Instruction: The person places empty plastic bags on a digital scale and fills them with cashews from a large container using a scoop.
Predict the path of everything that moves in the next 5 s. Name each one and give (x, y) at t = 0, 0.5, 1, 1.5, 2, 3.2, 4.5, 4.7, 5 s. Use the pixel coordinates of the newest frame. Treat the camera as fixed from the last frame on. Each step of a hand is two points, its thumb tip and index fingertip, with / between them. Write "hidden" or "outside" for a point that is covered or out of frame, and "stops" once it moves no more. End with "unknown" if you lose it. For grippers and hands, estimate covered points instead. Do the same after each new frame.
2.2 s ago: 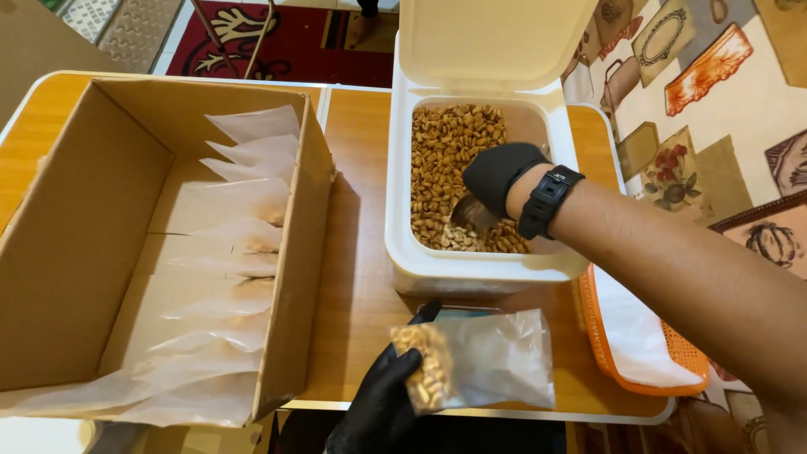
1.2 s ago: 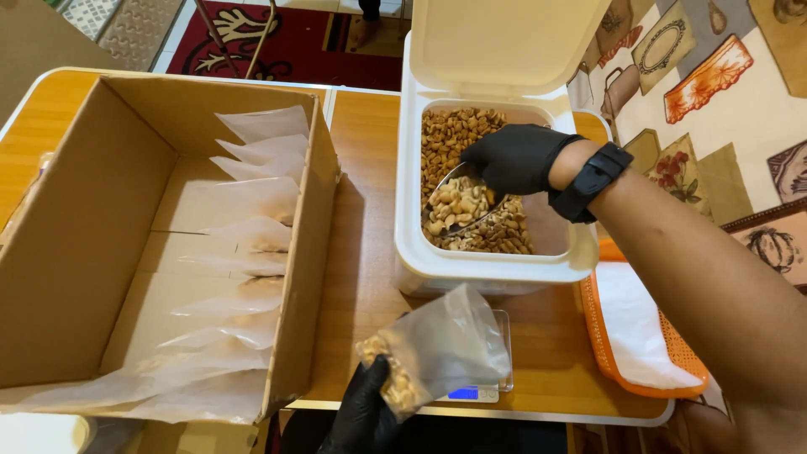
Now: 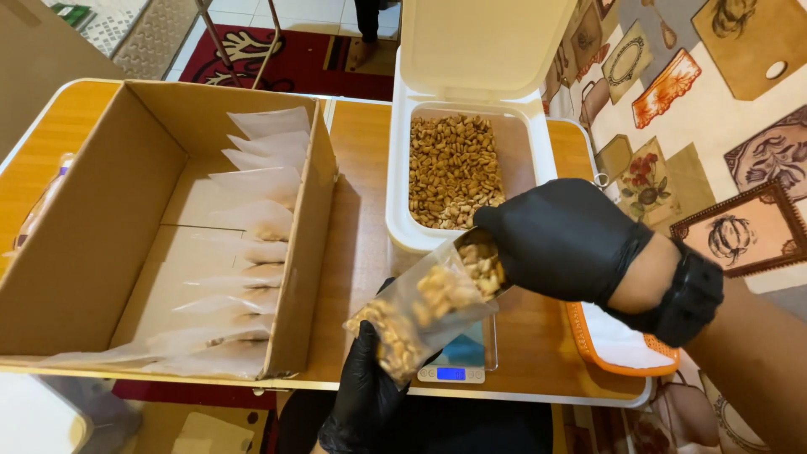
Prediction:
clear plastic bag of cashews: (419, 311) (416, 313) (417, 321) (418, 321) (419, 325) (460, 349) (475, 332) stops
metal scoop: (464, 271) (481, 259) (497, 224) (488, 225) (481, 230) stops
left hand: (367, 321)/(390, 289) (389, 335)/(396, 296) (381, 339)/(388, 304) (369, 329)/(391, 307) (383, 329)/(400, 304) (414, 335)/(424, 310) (431, 353)/(428, 310) (417, 359)/(413, 318) (412, 361)/(410, 320)
right hand: (512, 246)/(497, 238) (540, 228)/(511, 225) (529, 212)/(514, 208) (537, 219)/(513, 232) (490, 360)/(480, 325) (516, 333)/(500, 328) (549, 323)/(548, 317) (547, 337)/(542, 321) (549, 341)/(542, 318)

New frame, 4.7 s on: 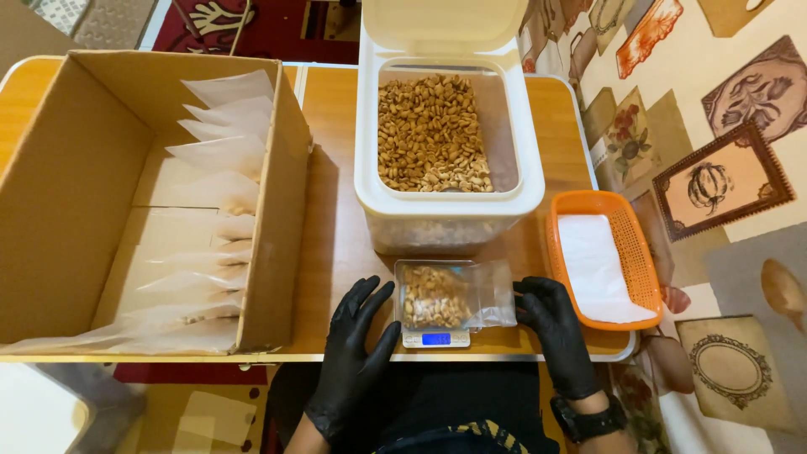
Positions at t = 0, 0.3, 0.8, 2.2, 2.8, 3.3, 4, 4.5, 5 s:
clear plastic bag of cashews: (453, 296) (453, 296) (453, 296) (418, 311) (401, 300) (375, 293) (377, 296) (368, 293) (368, 296)
metal scoop: (452, 191) (452, 191) (452, 191) (452, 191) (452, 191) (452, 191) (447, 184) (414, 189) (419, 182)
left hand: (396, 326)/(390, 286) (392, 328)/(388, 288) (395, 328)/(391, 289) (371, 315)/(394, 286) (353, 311)/(368, 290) (327, 303)/(351, 279) (335, 306)/(353, 285) (312, 294)/(340, 279) (321, 306)/(343, 287)
right hand: (527, 297)/(523, 282) (529, 301)/(523, 279) (522, 290)/(510, 277) (478, 284)/(471, 288) (456, 302)/(452, 272) (450, 168)/(443, 154) (472, 168)/(472, 168) (419, 184)/(444, 179) (426, 154)/(425, 156)

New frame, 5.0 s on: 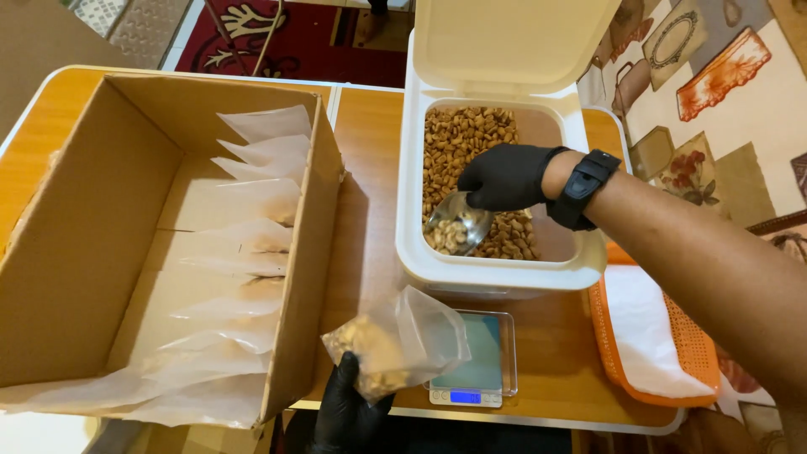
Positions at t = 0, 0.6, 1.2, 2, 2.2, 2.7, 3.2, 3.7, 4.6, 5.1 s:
clear plastic bag of cashews: (396, 342) (401, 324) (416, 324) (414, 337) (422, 341) (454, 379) (469, 380) (486, 355) (484, 350) (485, 345)
metal scoop: (458, 224) (487, 224) (503, 207) (503, 236) (511, 235) stops
left hand: (347, 352)/(369, 327) (355, 343)/(374, 315) (373, 339)/(389, 314) (364, 345)/(391, 321) (374, 346)/(396, 322) (411, 370)/(430, 339) (420, 359)/(440, 352) (435, 356)/(421, 309) (467, 392)/(463, 315) (477, 388)/(456, 313)
right hand: (470, 198)/(466, 196) (507, 180)/(511, 182) (562, 167)/(602, 198) (549, 232)/(529, 241) (536, 299)/(515, 289) (520, 404)/(503, 344) (524, 412)/(508, 342) (533, 375)/(523, 319) (525, 376)/(515, 321) (525, 368)/(513, 311)

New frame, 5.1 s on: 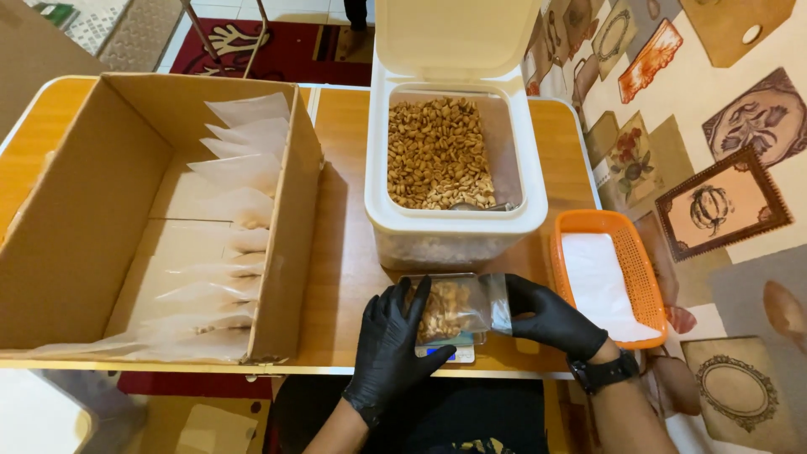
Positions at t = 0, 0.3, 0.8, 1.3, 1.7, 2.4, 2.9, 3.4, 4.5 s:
clear plastic bag of cashews: (455, 308) (457, 310) (458, 309) (458, 308) (458, 308) (458, 308) (458, 308) (457, 309) (414, 293)
left hand: (451, 349)/(427, 279) (452, 348)/(423, 279) (448, 347)/(417, 276) (400, 324)/(390, 287) (396, 326)/(380, 286) (384, 325)/(378, 290) (396, 329)/(387, 292) (405, 329)/(395, 291) (427, 334)/(419, 300)
right hand: (493, 326)/(481, 278) (493, 327)/(480, 282) (513, 310)/(502, 288) (533, 308)/(522, 282) (537, 312)/(532, 283) (541, 309)/(543, 274) (522, 310)/(521, 279) (515, 312)/(511, 295) (447, 294)/(446, 264)

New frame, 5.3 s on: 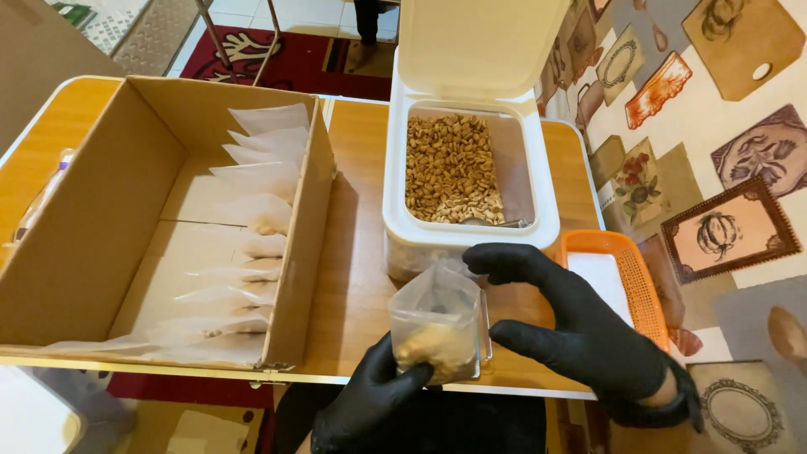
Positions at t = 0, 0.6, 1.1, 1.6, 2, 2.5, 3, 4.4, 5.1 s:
clear plastic bag of cashews: (435, 322) (549, 221) (540, 200) (545, 196) (543, 197) (543, 187) (520, 272) (472, 334) (469, 325)
left hand: (433, 364)/(438, 328) (508, 301)/(501, 247) (495, 247)/(512, 213) (493, 205)/(527, 187) (477, 207)/(515, 184) (495, 251)/(483, 202) (472, 335)/(470, 277) (418, 339)/(409, 303) (427, 350)/(438, 318)
right hand: (494, 332)/(474, 265) (558, 245)/(568, 214) (547, 212)/(548, 182) (550, 194)/(544, 188) (547, 192)/(538, 188) (558, 200)/(551, 176) (508, 304)/(527, 275) (508, 361)/(501, 306) (511, 338)/(501, 298)

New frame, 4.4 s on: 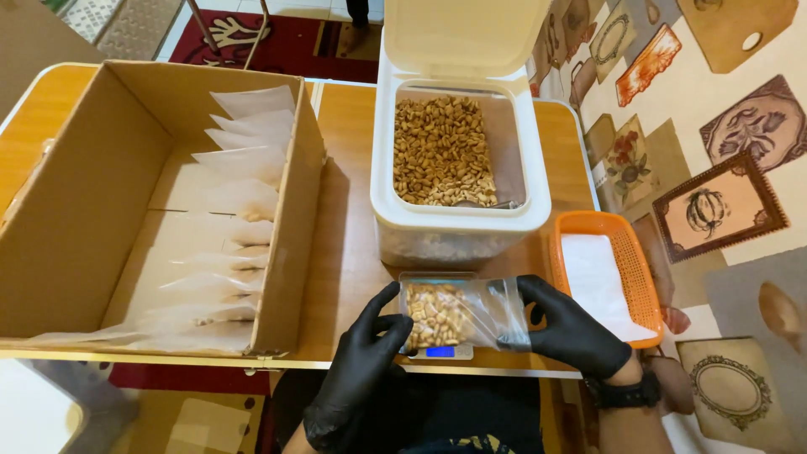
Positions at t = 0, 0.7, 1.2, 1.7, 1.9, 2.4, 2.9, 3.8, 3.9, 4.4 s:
clear plastic bag of cashews: (462, 314) (460, 306) (461, 305) (461, 305) (461, 305) (461, 305) (461, 305) (452, 295) (454, 293) (465, 346)
left hand: (407, 321)/(399, 285) (419, 332)/(429, 300) (394, 325)/(397, 294) (388, 332)/(391, 304) (390, 332)/(393, 305) (392, 334)/(393, 304) (392, 335)/(395, 306) (397, 339)/(401, 306) (396, 334)/(400, 300) (443, 377)/(454, 330)
right hand: (498, 340)/(491, 286) (501, 318)/(492, 279) (536, 294)/(538, 271) (535, 316)/(529, 294) (533, 314)/(526, 293) (531, 313)/(522, 292) (526, 308)/(510, 305) (467, 294)/(469, 300) (460, 298)/(467, 306) (488, 334)/(502, 335)

